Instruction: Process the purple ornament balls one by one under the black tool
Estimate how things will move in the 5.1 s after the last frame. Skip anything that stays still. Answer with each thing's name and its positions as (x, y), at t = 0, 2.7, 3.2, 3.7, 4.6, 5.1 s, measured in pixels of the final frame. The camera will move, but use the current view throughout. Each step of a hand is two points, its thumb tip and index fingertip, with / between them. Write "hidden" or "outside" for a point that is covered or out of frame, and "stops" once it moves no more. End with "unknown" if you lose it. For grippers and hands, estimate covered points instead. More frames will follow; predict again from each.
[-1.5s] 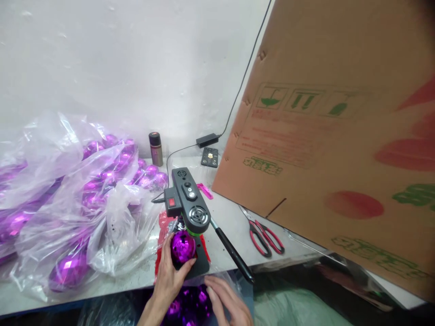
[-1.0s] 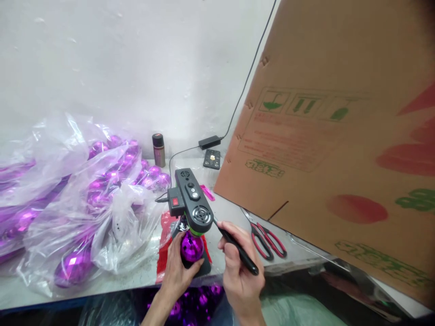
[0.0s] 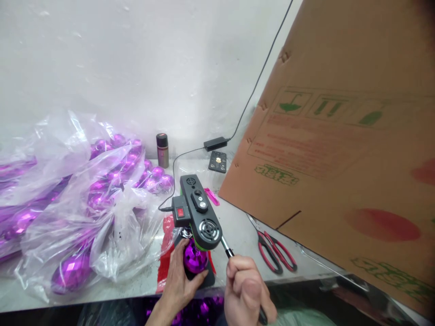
purple faceted ornament ball: hidden (137, 201) (149, 207) (162, 221) (191, 254) (192, 253)
black drill press lever handle: (243, 279) hidden (243, 270) (246, 266) (247, 271) (248, 268)
left hand: (200, 268)/(185, 241) (132, 193)/(138, 191) (156, 207)/(148, 199) unknown

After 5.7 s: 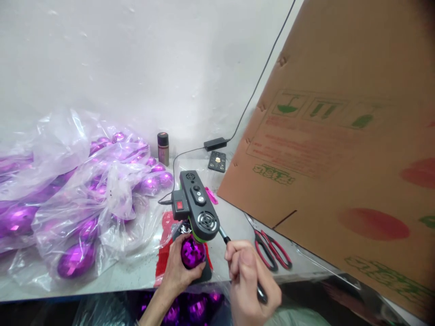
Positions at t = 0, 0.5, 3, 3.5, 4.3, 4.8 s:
purple faceted ornament ball: hidden hidden hidden (164, 241) (195, 253) (194, 253)
black drill press lever handle: (243, 265) (239, 268) (235, 257) (242, 261) (244, 261) (239, 267)
left hand: (200, 263)/(189, 237) (200, 263)/(190, 237) (131, 215)/(129, 209) (159, 239)/(162, 229) (195, 264)/(186, 238) (200, 260)/(188, 237)
right hand: (242, 250)/(230, 281) (246, 259)/(229, 285) (236, 251)/(232, 277) (242, 238)/(233, 274) (244, 243)/(233, 277) (243, 254)/(230, 283)

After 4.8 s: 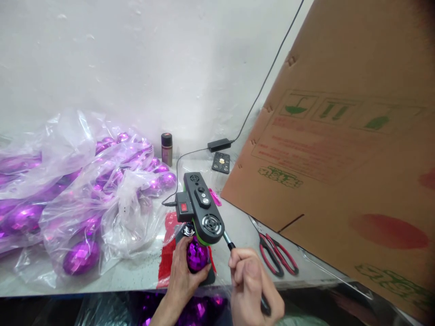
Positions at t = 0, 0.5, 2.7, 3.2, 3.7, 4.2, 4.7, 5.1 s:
purple faceted ornament ball: hidden hidden hidden hidden (158, 223) (173, 259) (190, 254) (194, 255)

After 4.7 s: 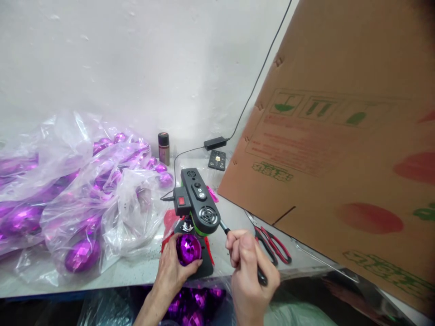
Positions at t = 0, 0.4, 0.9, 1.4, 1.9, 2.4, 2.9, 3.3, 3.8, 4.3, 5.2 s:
black drill press lever handle: (243, 254) (243, 253) (245, 252) (244, 251) (245, 251) (239, 259) (239, 261) (238, 262) (238, 262) (227, 264) (242, 258)
left hand: (195, 259)/(182, 235) (196, 259)/(188, 232) (197, 256)/(191, 230) (186, 248)/(180, 230) (197, 254)/(188, 230) (200, 255)/(187, 233) (200, 257)/(187, 233) (200, 255)/(187, 233) (199, 255)/(188, 233) (200, 255)/(188, 233) (154, 274)/(141, 261)
right hand: (244, 235)/(233, 269) (244, 232)/(235, 266) (246, 227)/(234, 264) (245, 229)/(235, 264) (246, 231)/(235, 267) (244, 248)/(230, 273) (244, 251)/(226, 274) (245, 254)/(227, 275) (246, 254)/(227, 275) (238, 269)/(218, 280) (242, 249)/(229, 250)

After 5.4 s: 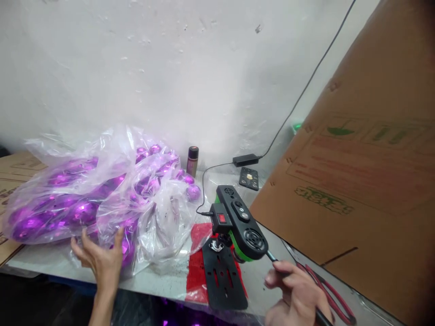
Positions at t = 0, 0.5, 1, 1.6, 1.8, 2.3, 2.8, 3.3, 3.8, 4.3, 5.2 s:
purple faceted ornament ball: hidden hidden (163, 215) (163, 215) (163, 215) (168, 208) (189, 255) (201, 262) (215, 264) (225, 272) (226, 273)
clear plastic bag of purple balls: (103, 204) (114, 190) (109, 196) (105, 199) (105, 200) (140, 201) stops
black drill press lever handle: (299, 291) (300, 292) (301, 295) (298, 295) (300, 295) (300, 294) (302, 294) (305, 291) (303, 292) (304, 292) (296, 300)
left hand: (127, 228)/(96, 224) (146, 175)/(148, 180) (105, 179)/(91, 170) (150, 215)/(149, 196) (151, 219)/(155, 202) (172, 211)/(165, 197) (179, 240)/(189, 243) (191, 248)/(200, 251) (221, 269)/(202, 246) (233, 286)/(216, 252) (234, 284)/(218, 254)
right hand: (299, 278)/(279, 284) (297, 280)/(277, 284) (293, 281)/(276, 287) (293, 280)/(277, 286) (295, 280)/(278, 287) (292, 280)/(275, 286) (296, 280)/(276, 287) (298, 272)/(277, 284) (294, 278)/(279, 293) (297, 279)/(280, 294) (303, 297)/(281, 317)

